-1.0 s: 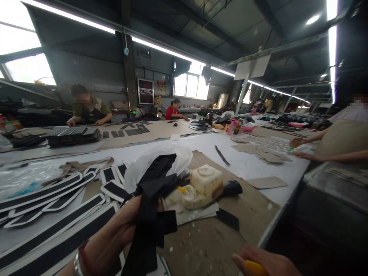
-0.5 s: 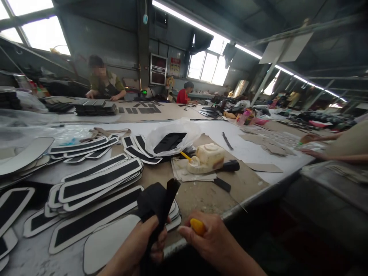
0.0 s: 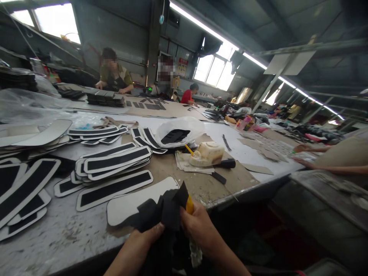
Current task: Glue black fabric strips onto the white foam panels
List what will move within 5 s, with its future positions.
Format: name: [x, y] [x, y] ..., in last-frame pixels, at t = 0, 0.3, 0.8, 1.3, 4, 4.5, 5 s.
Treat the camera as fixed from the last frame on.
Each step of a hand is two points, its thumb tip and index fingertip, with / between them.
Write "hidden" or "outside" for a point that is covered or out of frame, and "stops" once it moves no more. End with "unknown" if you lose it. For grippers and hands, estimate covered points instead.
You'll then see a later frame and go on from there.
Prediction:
bunch of black fabric strips: [161, 219] [144, 244] [126, 241] [128, 234] hidden hidden [85, 213]
yellow-handled glue brush: [191, 216] [175, 237] [176, 212] [167, 210] [206, 177] [207, 157] [164, 180]
single black fabric strip: hidden hidden hidden hidden [199, 185] [186, 177] [186, 177]
left hand: [171, 222]/[171, 223] [157, 246]/[165, 255] [145, 245]/[149, 255] [142, 240]/[148, 249] unknown
right hand: [172, 207]/[177, 215] [153, 226]/[161, 234] [157, 205]/[162, 210] [149, 205]/[155, 217] [197, 177]/[201, 179] [203, 145]/[202, 154] [177, 162]/[170, 173]

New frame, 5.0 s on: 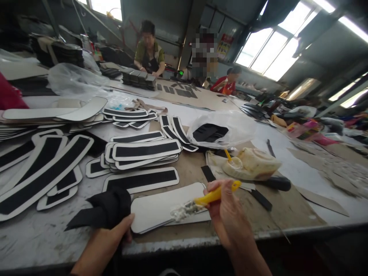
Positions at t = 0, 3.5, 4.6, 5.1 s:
bunch of black fabric strips: [108, 211] [102, 211] [100, 207] [104, 206]
yellow-handled glue brush: [204, 200] [177, 219] [157, 197] [161, 190]
single black fabric strip: [210, 179] [162, 230] [154, 214] [158, 208]
left hand: [135, 212]/[127, 240] [129, 212]/[123, 238] [126, 205]/[121, 234] [128, 211]/[120, 237]
right hand: [230, 181]/[212, 190] [176, 234]/[159, 215] [152, 206]/[158, 207] [153, 201]/[160, 201]

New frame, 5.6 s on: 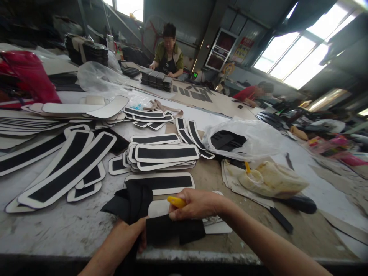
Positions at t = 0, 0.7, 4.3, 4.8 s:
yellow-handled glue brush: [183, 205] [175, 200] [265, 255] [266, 263]
single black fabric strip: [177, 228] [180, 219] [184, 226] [185, 234]
white foam panel: [184, 214] [184, 214] [184, 227] [185, 234]
left hand: [151, 217]/[147, 237] [158, 210]/[148, 239] unknown
right hand: [174, 219]/[177, 220] [172, 209]/[177, 214] [241, 225]/[247, 236] unknown

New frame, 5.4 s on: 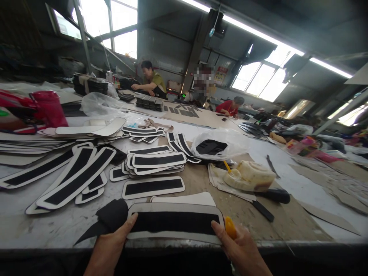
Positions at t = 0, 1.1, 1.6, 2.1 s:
bunch of black fabric strips: [109, 218] [112, 209] [118, 208] [127, 209]
yellow-handled glue brush: [231, 232] [222, 229] [221, 227] [234, 224]
left hand: [136, 214]/[135, 219] [135, 205]/[136, 210] [140, 214]/[140, 214] [149, 218]/[149, 231]
right hand: [213, 222]/[225, 243] [207, 221]/[213, 239] [206, 214]/[212, 232] [217, 209]/[217, 209]

